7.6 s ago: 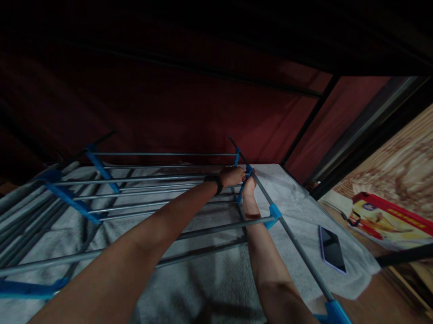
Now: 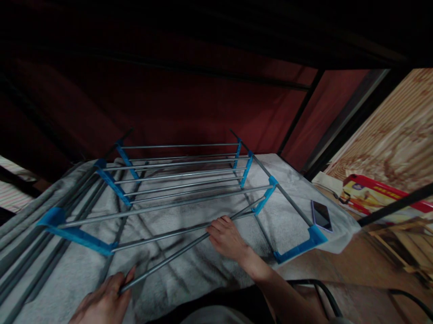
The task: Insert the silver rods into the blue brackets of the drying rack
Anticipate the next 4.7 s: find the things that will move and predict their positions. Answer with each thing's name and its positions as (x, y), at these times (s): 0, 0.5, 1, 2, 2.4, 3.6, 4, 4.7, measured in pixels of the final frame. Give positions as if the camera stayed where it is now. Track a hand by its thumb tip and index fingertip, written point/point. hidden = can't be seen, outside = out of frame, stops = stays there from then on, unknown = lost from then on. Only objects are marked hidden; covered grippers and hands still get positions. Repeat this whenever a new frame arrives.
silver rod: (202, 238) (183, 234) (197, 224) (183, 225) (187, 220) (194, 221) (196, 219) (194, 217)
drying rack with blue brackets: (188, 192) (188, 192) (188, 192) (188, 192) (188, 192) (183, 194) stops
left hand: (126, 282)/(127, 280) (129, 247)/(123, 258) (143, 233)/(140, 239) (92, 256)/(75, 252) (88, 245)/(79, 240) (43, 250)/(76, 239) (54, 232)/(82, 236) (39, 238)/(71, 239)
right hand: (210, 236)/(208, 235) (210, 225)/(204, 223) (206, 226)/(205, 219) (205, 221)/(206, 220) (203, 220)/(203, 217) (149, 238)/(153, 237) (147, 238)/(148, 233) (129, 238)/(108, 237)

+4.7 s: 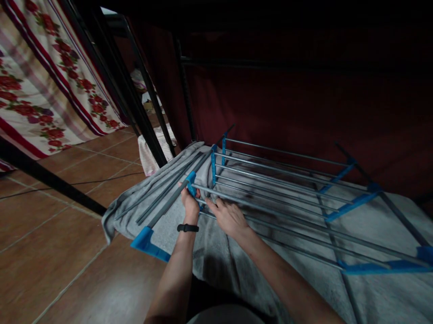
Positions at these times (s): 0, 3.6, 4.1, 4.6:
silver rod: (272, 225) (269, 220) (273, 220) (265, 217)
right hand: (218, 210)/(207, 201) (233, 210)/(236, 211) (236, 212)/(237, 211) (268, 223)/(274, 224)

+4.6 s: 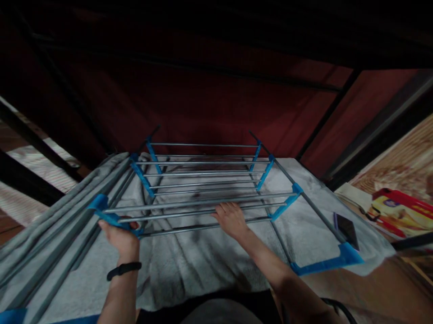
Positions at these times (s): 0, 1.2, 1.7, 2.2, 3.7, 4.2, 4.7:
silver rod: (204, 212) (216, 213) (217, 205) stops
drying rack with blue brackets: (204, 189) (214, 190) (214, 190) (211, 190) (213, 184) (217, 186) (219, 184)
left hand: (101, 222)/(122, 222) (103, 225)/(129, 226) (113, 233)/(137, 231) (115, 228)/(131, 230) (133, 213)/(143, 217) (132, 216)/(147, 219) (142, 228)/(146, 223)
right hand: (212, 215)/(218, 214) (213, 216)/(217, 214) (257, 228)/(258, 222) (278, 216)/(283, 213) (272, 201)/(273, 202) (272, 203)/(274, 203) (266, 223)/(273, 212)

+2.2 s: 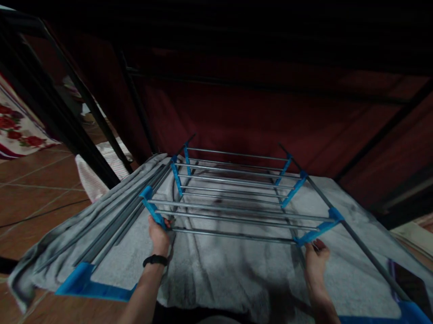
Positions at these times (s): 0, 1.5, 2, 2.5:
drying rack with blue brackets: (233, 198) (236, 191) (239, 194) (242, 193)
left hand: (151, 215)/(162, 220) (165, 205)/(172, 211) (164, 208)/(175, 213) (170, 220)/(173, 217)
right hand: (308, 242)/(314, 241) (301, 223)/(302, 224) (300, 226)/(303, 226) (291, 248)/(301, 236)

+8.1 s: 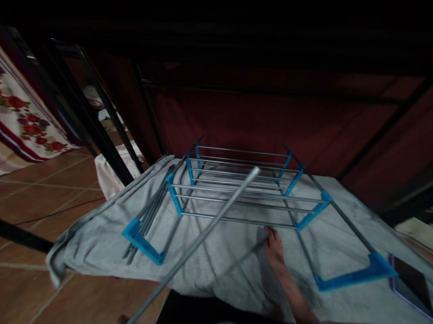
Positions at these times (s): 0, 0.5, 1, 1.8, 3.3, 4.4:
silver rod: hidden (244, 256) (251, 244) (232, 226) (238, 221) (242, 221)
right hand: (266, 237)/(263, 229) (282, 244)/(279, 239) (282, 231)/(282, 234) (285, 223)/(284, 224) (199, 220)/(189, 218) (259, 224)/(260, 219)

